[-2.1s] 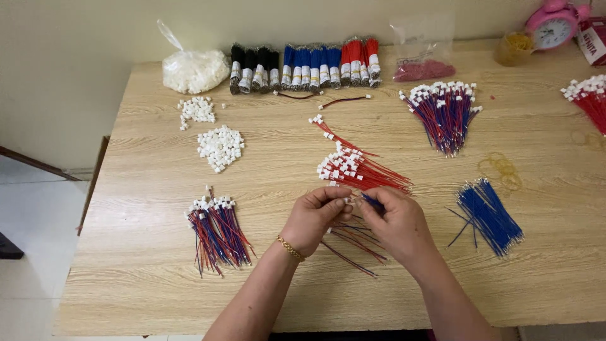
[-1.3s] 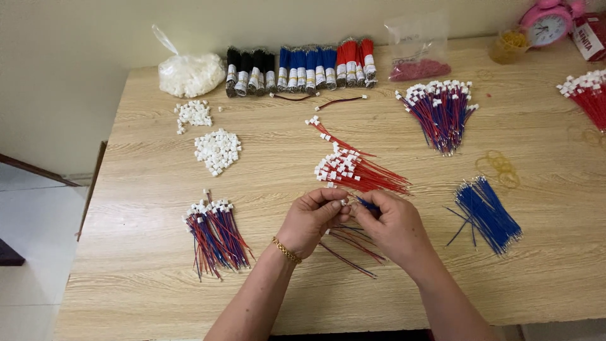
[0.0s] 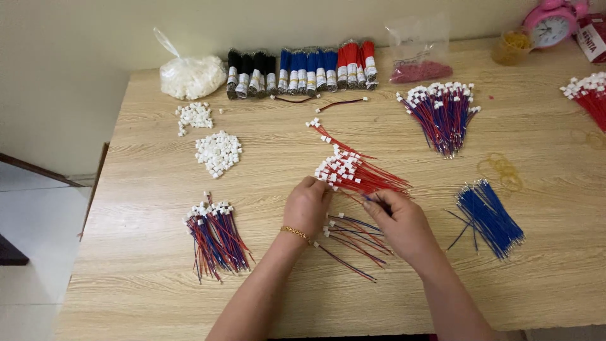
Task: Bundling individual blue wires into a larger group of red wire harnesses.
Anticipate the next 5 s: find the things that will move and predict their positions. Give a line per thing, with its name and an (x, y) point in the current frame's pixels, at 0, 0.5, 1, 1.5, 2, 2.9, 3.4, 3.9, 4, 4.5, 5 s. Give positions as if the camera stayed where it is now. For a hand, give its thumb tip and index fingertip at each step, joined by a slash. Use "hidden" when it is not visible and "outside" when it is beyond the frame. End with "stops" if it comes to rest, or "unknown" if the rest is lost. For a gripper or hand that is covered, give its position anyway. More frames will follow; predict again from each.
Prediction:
small bunch of blue wires: (379, 202) (368, 204) (371, 209) (368, 201) (365, 207) (359, 208) (378, 192) (369, 199) (370, 197) (366, 200) (368, 209)
red wire with white connector: (352, 197) (348, 201) (349, 204) (342, 203) (343, 208) (344, 208) (360, 225) (363, 229) hidden hidden hidden
red wire with white connector: hidden hidden hidden hidden hidden hidden hidden (348, 194) (349, 193) (347, 193) (349, 210)
left hand: (329, 193)/(328, 192) (342, 207)/(346, 202) (343, 206)/(345, 207) (340, 200)/(345, 201) (338, 202)/(345, 203) (342, 203)/(347, 204) (341, 206)/(341, 207) (336, 196)/(338, 191) (336, 192)/(336, 188) (335, 197)/(338, 193) (340, 206)/(343, 201)
right hand: (366, 204)/(365, 202) (354, 208)/(354, 201) (356, 210)/(354, 206) (361, 204)/(360, 198) (354, 212)/(359, 207) (349, 212)/(356, 210) (374, 194)/(370, 192) (366, 199)/(363, 198) (367, 202)/(362, 199) (363, 204)/(358, 199) (362, 209)/(358, 205)

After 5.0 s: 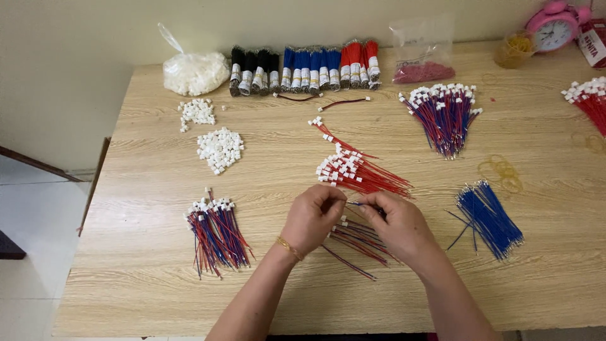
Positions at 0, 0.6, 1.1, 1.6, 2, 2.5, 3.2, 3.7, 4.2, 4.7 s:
small bunch of blue wires: (369, 207) (369, 203) (371, 203) (372, 206) (363, 214) (396, 183) (375, 198) (375, 202) stops
red wire with white connector: (350, 207) (347, 202) (346, 203) (350, 205) (347, 213) (368, 227) hidden hidden hidden hidden
red wire with white connector: hidden hidden hidden hidden hidden (357, 191) (350, 191) (355, 199) (347, 201) (346, 202)
left hand: (342, 203)/(344, 199) (342, 202)/(345, 197) (338, 196)/(346, 194) (344, 199)/(350, 197) (343, 207)/(347, 204) (334, 194)/(332, 188) (342, 195)/(343, 189) (351, 204)/(351, 199) (340, 199)/(346, 190) (341, 198)/(344, 189)
right hand: (364, 207)/(359, 203) (357, 206)/(354, 201) (357, 205)/(357, 205) (359, 206)/(359, 206) (352, 213)/(350, 211) (389, 184)/(384, 191) (365, 200)/(361, 196) (361, 206)/(360, 201) stops

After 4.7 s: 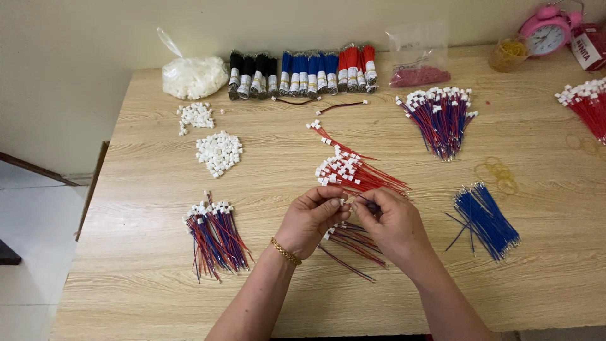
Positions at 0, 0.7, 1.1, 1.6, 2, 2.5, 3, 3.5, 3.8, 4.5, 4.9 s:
small bunch of blue wires: (370, 206) (361, 209) (359, 212) (396, 184) (394, 195) (394, 194) (376, 203) (377, 207) (376, 208) hidden hidden
red wire with white connector: (345, 205) (345, 208) (344, 215) (368, 226) hidden hidden hidden hidden hidden hidden hidden
red wire with white connector: hidden hidden hidden hidden (370, 186) (368, 183) (354, 197) (354, 202) (356, 204) (365, 231) (370, 235)
left hand: (340, 201)/(342, 192) (343, 207)/(343, 200) (341, 213)/(342, 205) (356, 183)/(354, 179) (359, 182)/(356, 183) (356, 183)/(358, 176) (345, 197)/(348, 188) (344, 201)/(349, 193) (351, 203)/(354, 194) (341, 228)/(345, 223) (340, 227)/(345, 212)
right hand: (357, 206)/(358, 203) (350, 212)/(354, 208) (353, 214)/(349, 214) (394, 187)/(389, 189) (383, 196)/(380, 195) (383, 193)/(381, 190) (363, 202)/(366, 199) (364, 205)/(365, 204) (360, 206)/(362, 205) (453, 217)/(459, 215) (464, 214)/(464, 214)

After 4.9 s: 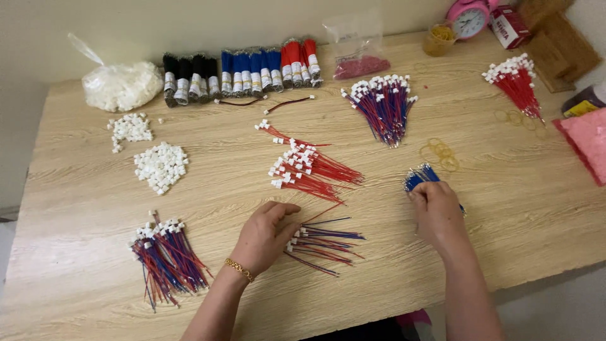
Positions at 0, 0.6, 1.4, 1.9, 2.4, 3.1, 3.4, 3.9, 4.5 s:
thick bunch of blue wires: hidden (404, 201) (404, 210) (407, 212) (412, 219) (412, 219) (404, 215) (396, 207) (403, 206)
pile of loose blue wires: (425, 180) (425, 180) (425, 180) (425, 180) (435, 188) stops
left hand: (296, 226)/(299, 211) (301, 230)/(305, 215) (303, 229)/(306, 217) (305, 232)/(308, 219) (306, 231)/(309, 219) (306, 230)/(309, 220) (303, 230)/(307, 217) (303, 229)/(307, 217) (316, 252)/(309, 213)
right hand: (413, 194)/(414, 195) (408, 209)/(415, 203) (402, 218)/(417, 200) (410, 225)/(423, 207) (444, 220)/(437, 207) (448, 212)/(442, 205) (406, 224)/(411, 206) (403, 217)/(410, 216) (399, 220)/(404, 206)

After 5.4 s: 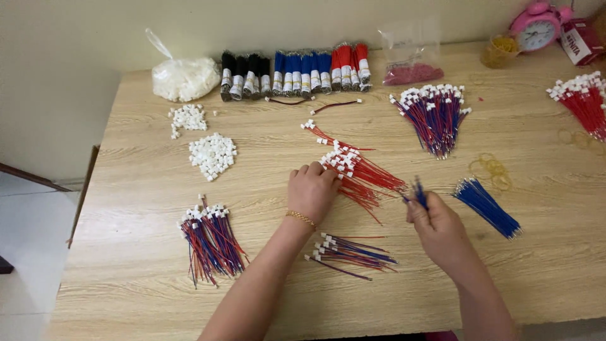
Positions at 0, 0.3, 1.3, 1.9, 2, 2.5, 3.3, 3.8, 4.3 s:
thick bunch of blue wires: (419, 195) (405, 192) (375, 193) (372, 195) (372, 195) (361, 200) (359, 204) (391, 187) (369, 197)
red wire with white connector: hidden (354, 194) (352, 195) (350, 197) (346, 201) (340, 205) (345, 210) (351, 225) (351, 225)
left hand: (338, 183)/(332, 178) (339, 187)/(335, 183) (348, 198)/(348, 191) (345, 201)/(345, 193) (344, 202)/(343, 191) (338, 203)/(342, 195) (342, 212)/(344, 204) (321, 197)/(316, 189) (324, 191)/(322, 188)
right hand: (414, 203)/(408, 208) (398, 195)/(392, 195) (360, 197)/(357, 192) (358, 201)/(359, 196) (360, 202)/(361, 196) (356, 209)/(360, 198) (353, 209)/(352, 203) (383, 186)/(380, 187) (356, 196)/(354, 193)

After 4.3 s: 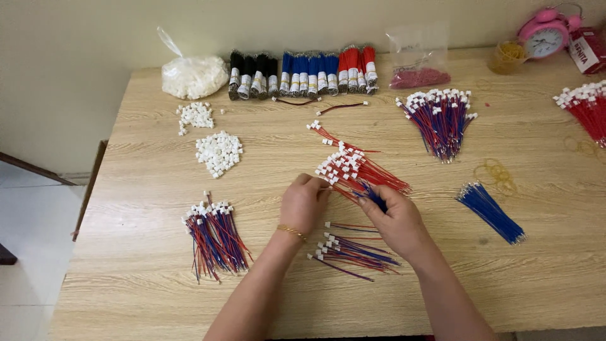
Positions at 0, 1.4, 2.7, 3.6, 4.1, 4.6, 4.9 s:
thick bunch of blue wires: (374, 198) (379, 196) (366, 200) (364, 202) (396, 179) (381, 194) (374, 199)
red wire with white connector: (346, 194) (345, 207) (345, 202) (346, 204) (357, 217) (354, 232) (354, 232)
left hand: (328, 192)/(327, 188) (330, 192)/(327, 187) (339, 196)/(342, 192) (343, 201)/(344, 198) (333, 213)/(334, 209) (327, 199)/(332, 194) (330, 196)/(332, 193)
right hand: (361, 197)/(358, 194) (365, 204)/(364, 196) (355, 202)/(362, 201) (351, 206)/(357, 205) (387, 182)/(379, 190) (369, 196)/(369, 189) (360, 197)/(357, 194)

